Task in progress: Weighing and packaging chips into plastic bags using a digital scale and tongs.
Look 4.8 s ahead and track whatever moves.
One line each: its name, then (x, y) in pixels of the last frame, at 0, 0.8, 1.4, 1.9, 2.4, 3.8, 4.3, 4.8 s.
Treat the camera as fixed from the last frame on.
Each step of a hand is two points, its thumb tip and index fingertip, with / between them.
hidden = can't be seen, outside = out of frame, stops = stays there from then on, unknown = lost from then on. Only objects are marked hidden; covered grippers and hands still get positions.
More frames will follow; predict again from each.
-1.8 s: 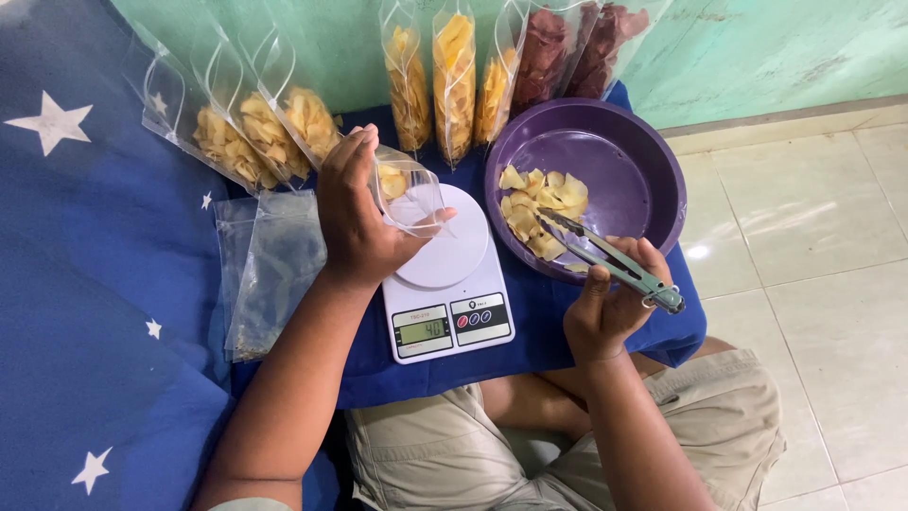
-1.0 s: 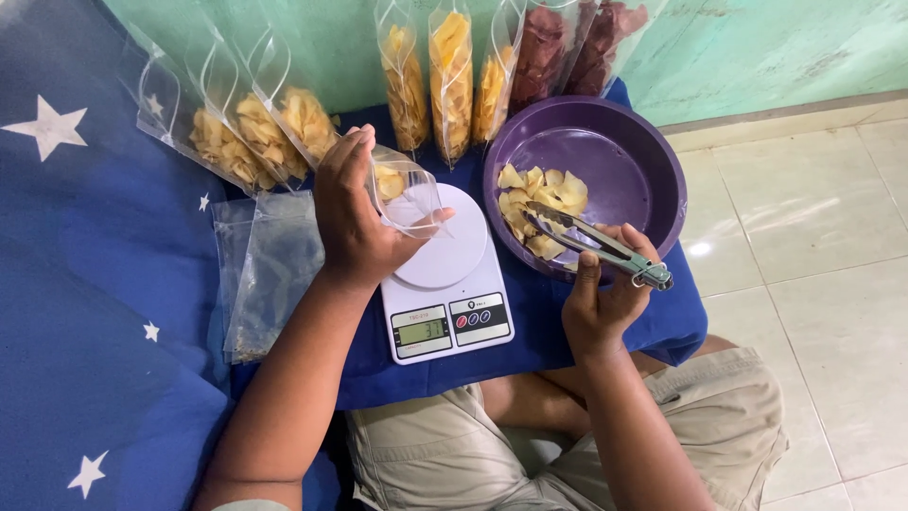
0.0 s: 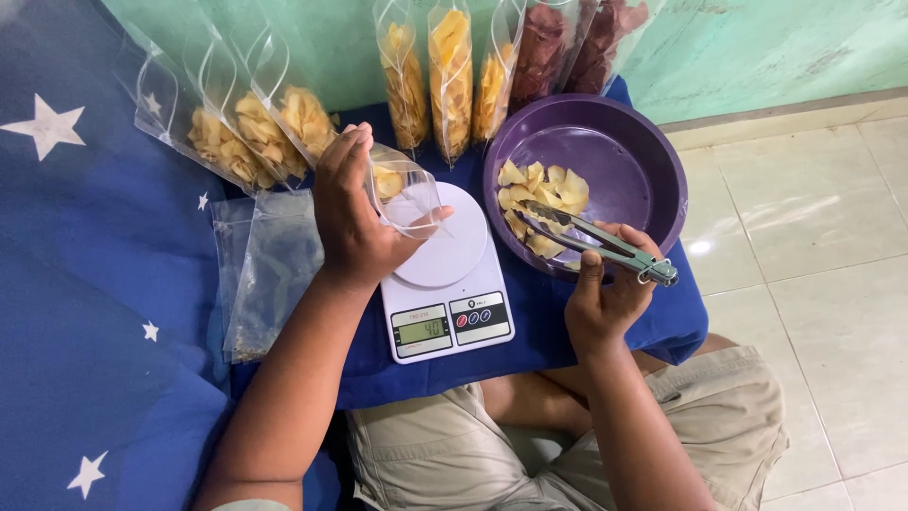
metal tongs with green handles: (597, 241) (607, 246) (613, 244) (636, 246) (637, 240) (618, 222) stops
right hand: (592, 247)/(630, 227) (609, 252)/(640, 244) (612, 251)/(651, 236) (623, 255)/(689, 240) (622, 242)/(683, 229) (605, 223)/(646, 221) (630, 222)/(660, 224) (631, 223)/(654, 229)

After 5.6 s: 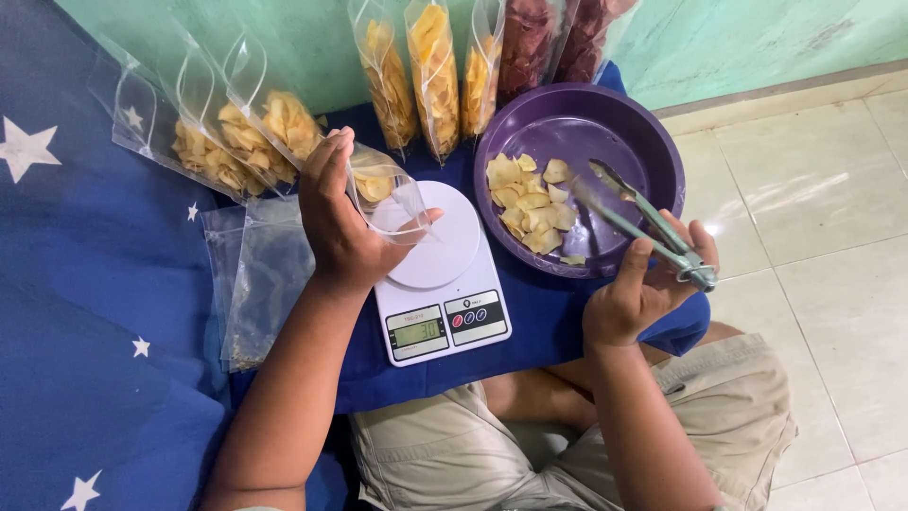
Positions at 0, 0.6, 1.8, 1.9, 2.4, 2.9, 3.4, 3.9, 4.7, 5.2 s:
metal tongs with green handles: (645, 231) (638, 241) (623, 234) (623, 234) (615, 231) (599, 265) (531, 305) (475, 288) (609, 244) (594, 241)
left hand: (445, 210)/(349, 143) (444, 211)/(350, 142) (439, 210)/(345, 144) (439, 209)/(344, 143) (439, 209)/(345, 138) (435, 193)/(343, 143) (433, 193)/(345, 147) (426, 201)/(342, 146) stops
right hand: (641, 230)/(695, 225) (626, 244)/(705, 235) (621, 237)/(656, 228) (621, 237)/(656, 229) (619, 240)/(656, 235) (587, 283)/(632, 270) (522, 349)/(585, 321) (476, 336)/(526, 308) (590, 265)/(654, 249) (588, 254)/(629, 237)

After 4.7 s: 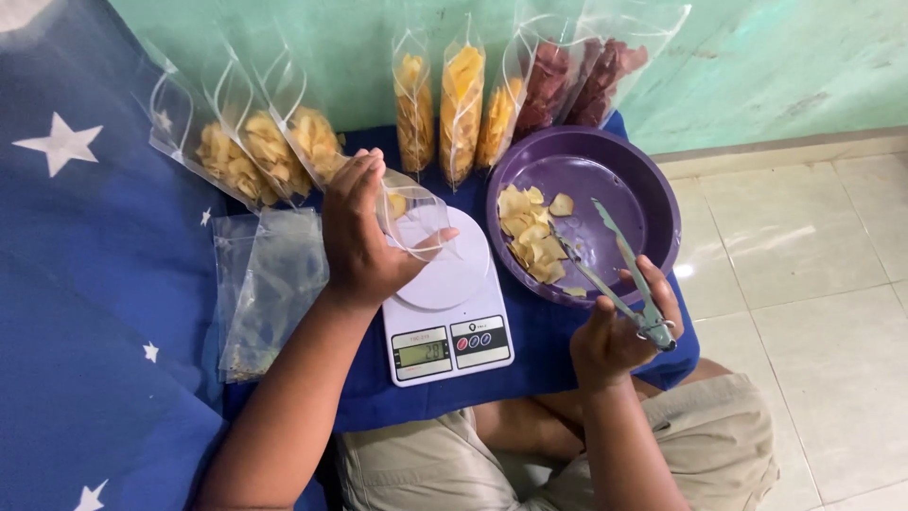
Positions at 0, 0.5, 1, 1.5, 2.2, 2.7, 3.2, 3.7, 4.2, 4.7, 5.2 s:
metal tongs with green handles: (621, 278) (607, 274) (601, 270) (605, 280) (559, 286) (631, 284) (593, 274) (595, 260) (595, 260) (604, 250) (606, 250)
small pale yellow chip: hidden (546, 215) (546, 215) (548, 212) (422, 230) (398, 203) (399, 206) hidden hidden hidden hidden
right hand: (603, 297)/(662, 286) (601, 286)/(640, 273) (592, 278)/(618, 271) (597, 287)/(636, 289) (600, 326)/(636, 287) (657, 329)/(715, 305) (581, 283)/(620, 281) (582, 269)/(615, 262) (585, 274)/(623, 263) (592, 258)/(628, 254) (597, 259)/(626, 242)

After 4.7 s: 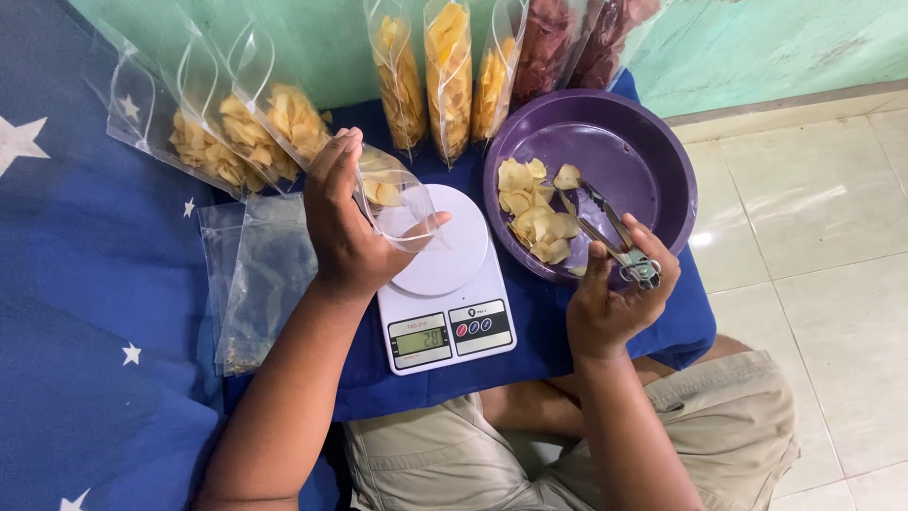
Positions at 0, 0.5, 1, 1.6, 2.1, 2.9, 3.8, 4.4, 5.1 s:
metal tongs with green handles: (610, 233) (612, 232) (603, 231) (599, 232) (604, 255) (525, 317) (584, 272) (628, 266) (638, 257)
round pale yellow chip: (566, 176) (566, 176) (566, 176) (567, 175) (537, 166) (381, 212) hidden hidden hidden
right hand: (597, 241)/(638, 236) (602, 243)/(635, 223) (591, 240)/(616, 222) (589, 239)/(611, 234) (596, 269)/(635, 270) (529, 362)/(591, 339) (546, 305)/(605, 293) (609, 306)/(685, 269) (624, 283)/(696, 253)

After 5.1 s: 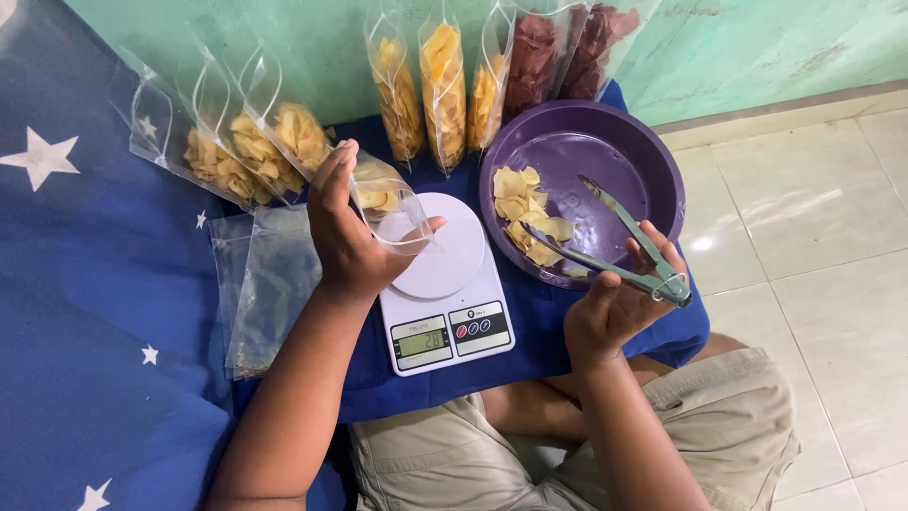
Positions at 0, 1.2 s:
metal tongs with green handles: (621, 251) (598, 239)
right hand: (609, 275)/(675, 245) (591, 250)/(617, 241)

